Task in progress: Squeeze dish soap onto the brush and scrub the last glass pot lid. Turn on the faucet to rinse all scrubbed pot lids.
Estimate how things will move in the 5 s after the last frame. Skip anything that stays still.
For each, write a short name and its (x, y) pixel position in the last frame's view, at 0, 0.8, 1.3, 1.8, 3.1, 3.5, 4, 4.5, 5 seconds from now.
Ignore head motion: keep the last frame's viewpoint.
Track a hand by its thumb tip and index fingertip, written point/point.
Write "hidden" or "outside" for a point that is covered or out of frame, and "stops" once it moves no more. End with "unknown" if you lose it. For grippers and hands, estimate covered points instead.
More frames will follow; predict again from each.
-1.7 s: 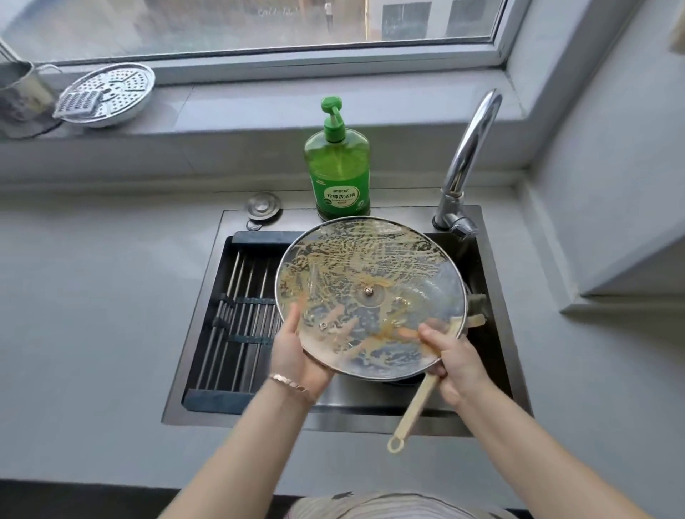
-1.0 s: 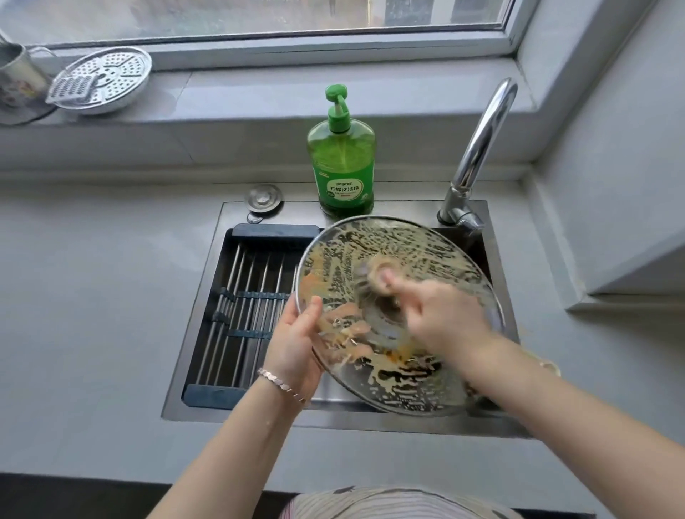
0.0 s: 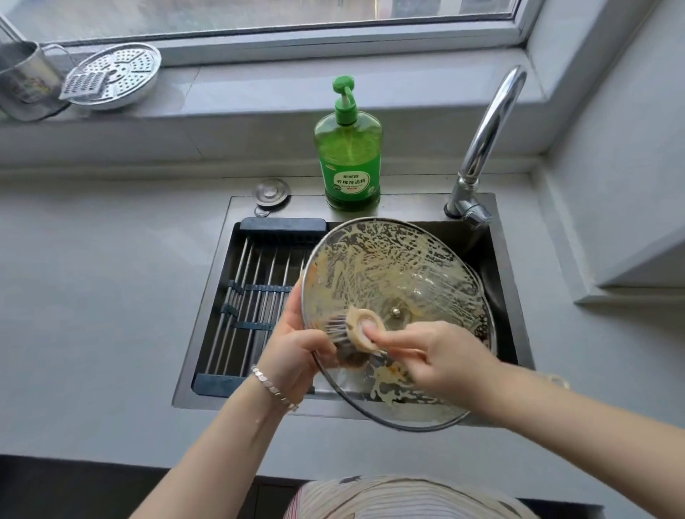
glass pot lid: (398, 322) (376, 322) (377, 332) (367, 332) (372, 348) (385, 345) (401, 287) (394, 276) (380, 278)
long-handled dish brush: (372, 334) (400, 350) (417, 319) (387, 375) (419, 352) (453, 321) (488, 214) (472, 221) (454, 250)
left hand: (337, 351)/(339, 272) (320, 344)/(318, 272) (318, 349)/(319, 276) (311, 351)/(310, 280) (309, 356)/(316, 289) (323, 347)/(327, 281) (349, 291)/(361, 248) (350, 274)/(363, 234) (337, 278)/(346, 234)
right hand: (386, 351)/(354, 330) (404, 363)/(380, 347) (428, 332)/(407, 319) (392, 393)/(370, 377) (430, 360)/(406, 347) (460, 334)/(440, 317) (483, 215)/(477, 199) (474, 223)/(469, 221) (429, 245)/(437, 219)

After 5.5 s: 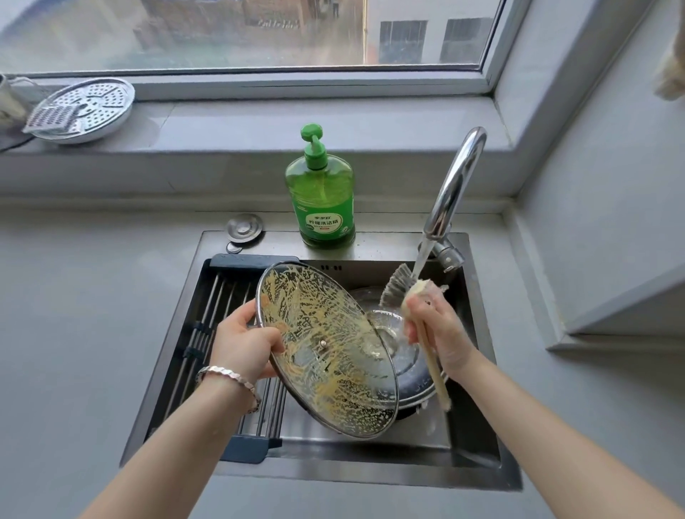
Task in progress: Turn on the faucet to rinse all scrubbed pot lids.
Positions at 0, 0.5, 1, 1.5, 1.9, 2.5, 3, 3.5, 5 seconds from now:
glass pot lid: (326, 350) (327, 356) (329, 363) (332, 367) (338, 369) (348, 371) (377, 350) (407, 342) (382, 315)
long-handled dish brush: (422, 330) (430, 339) (397, 302) (440, 351) (395, 296) (441, 329) (540, 366) (544, 335) (544, 335)
left hand: (282, 349)/(286, 302) (279, 355)/(285, 310) (279, 360)/(287, 315) (282, 363)/(292, 318) (289, 363)/(300, 318) (301, 363)/(311, 322) (324, 351)/(329, 296) (344, 347)/(351, 285) (324, 345)/(323, 283)
right hand: (400, 303)/(405, 310) (382, 305)/(385, 289) (392, 270)/(395, 294) (367, 316)/(382, 281) (378, 290)/(397, 306) (443, 341)/(445, 298) (520, 321)/(534, 322) (336, 308)/(348, 269) (334, 381)/(329, 324)

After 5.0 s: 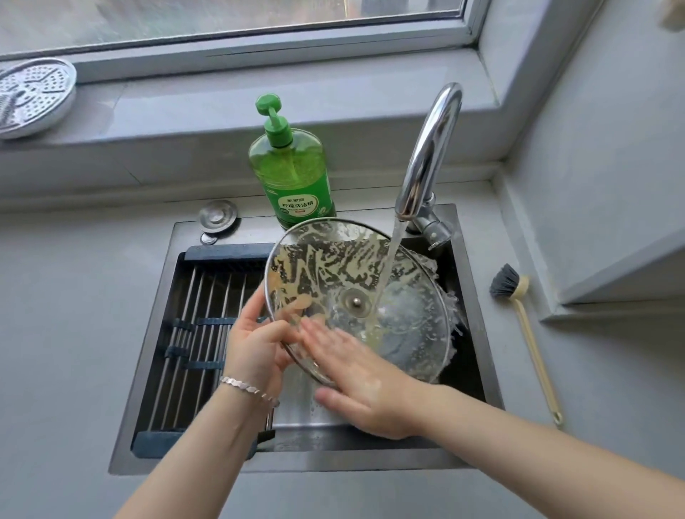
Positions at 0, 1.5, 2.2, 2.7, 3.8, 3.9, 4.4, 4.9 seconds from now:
glass pot lid: (359, 305) (352, 309) (347, 322) (352, 328) (361, 328) (374, 329) (412, 320) (330, 311)
left hand: (297, 342)/(292, 275) (311, 252)/(328, 285) (299, 262)/(325, 286) (310, 277)/(330, 295) (269, 301)/(299, 310) (284, 317)/(311, 321) (323, 320)/(347, 341) (222, 264)/(241, 294)
right hand: (307, 382)/(300, 319) (308, 284)/(317, 235) (309, 272)/(315, 233) (385, 247)/(384, 270) (436, 288)/(430, 296) (446, 278)/(442, 287) (455, 251)/(457, 246) (419, 308)/(402, 329)

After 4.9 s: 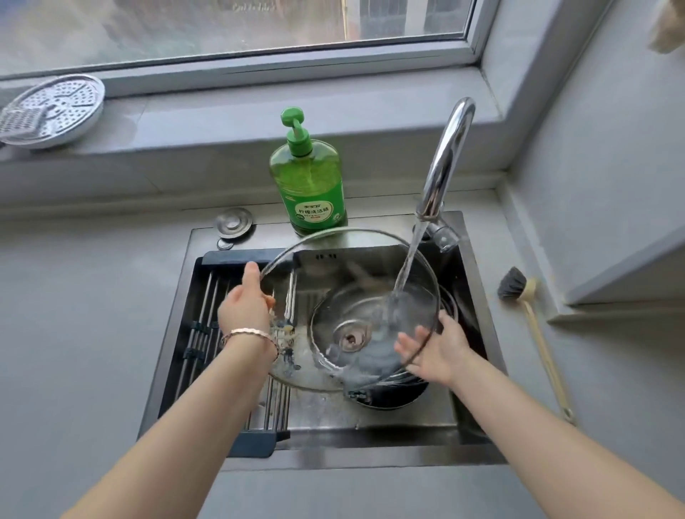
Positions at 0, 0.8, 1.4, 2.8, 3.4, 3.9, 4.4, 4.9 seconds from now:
glass pot lid: (349, 310) (398, 339) (388, 355) (412, 325) (379, 340) (420, 349) (367, 370) (294, 380)
left hand: (250, 264)/(267, 292) (308, 307)/(339, 318) (304, 333)/(311, 350) (368, 319)/(361, 331) (359, 347)/(332, 364) (397, 337)/(381, 355) (370, 317)/(354, 328) (271, 330)/(266, 349)
right hand: (432, 309)/(416, 329) (456, 301)/(445, 296) (453, 329)/(448, 317) (443, 299)/(441, 295) (415, 327)/(411, 321) (467, 336)/(463, 333) (426, 334)/(430, 347) (331, 307)/(349, 315)

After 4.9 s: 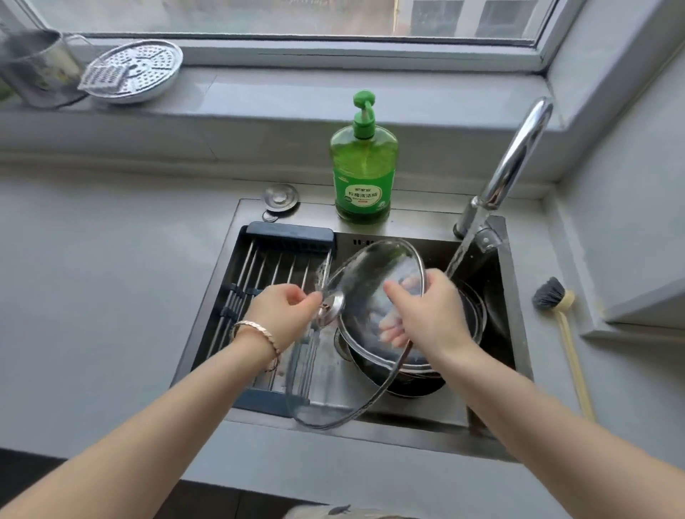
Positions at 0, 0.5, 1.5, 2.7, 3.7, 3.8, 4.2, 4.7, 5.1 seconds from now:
glass pot lid: (355, 332) (278, 273) (279, 306) (298, 306) stops
steel pot lid with black knob: (405, 319) (405, 319) (409, 320) (430, 323) (408, 315) (398, 312) (402, 333) (460, 361) (455, 315)
left hand: (321, 294)/(313, 311) (237, 315)/(240, 310) (261, 329)/(267, 327) (384, 318)/(381, 310) (347, 311)/(351, 283) (335, 310)/(342, 285) (348, 311)/(357, 292) (381, 364)/(379, 364) (533, 330)/(500, 356)
right hand: (385, 279)/(402, 288) (310, 231)/(323, 237) (351, 324)/(361, 313) (452, 378)/(438, 335) (369, 242)/(374, 212) (393, 242)/(403, 216) (460, 317)/(472, 318) (552, 332)/(567, 335) (512, 273)/(505, 287)

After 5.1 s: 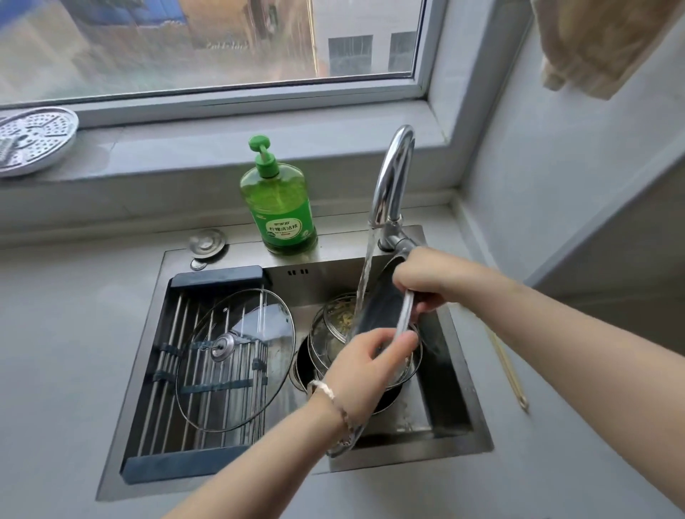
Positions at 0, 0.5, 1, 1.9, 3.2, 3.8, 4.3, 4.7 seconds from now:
steel pot lid with black knob: (380, 326) (329, 317) (346, 336) (344, 324) (306, 316) (300, 308) (344, 332) (373, 361)
left hand: (422, 331)/(407, 359) (303, 275)/(319, 311) (299, 278)/(309, 312) (336, 277)/(334, 326) (265, 287)/(277, 305) (241, 288)/(258, 288) (284, 301)/(290, 309) (355, 323)/(352, 325)
right hand: (410, 280)/(405, 294) (330, 266)/(338, 253) (304, 273)/(301, 250) (332, 248)/(328, 266) (330, 358)/(344, 315) (355, 344)/(372, 308) (402, 331)/(405, 348) (410, 400)/(406, 416)

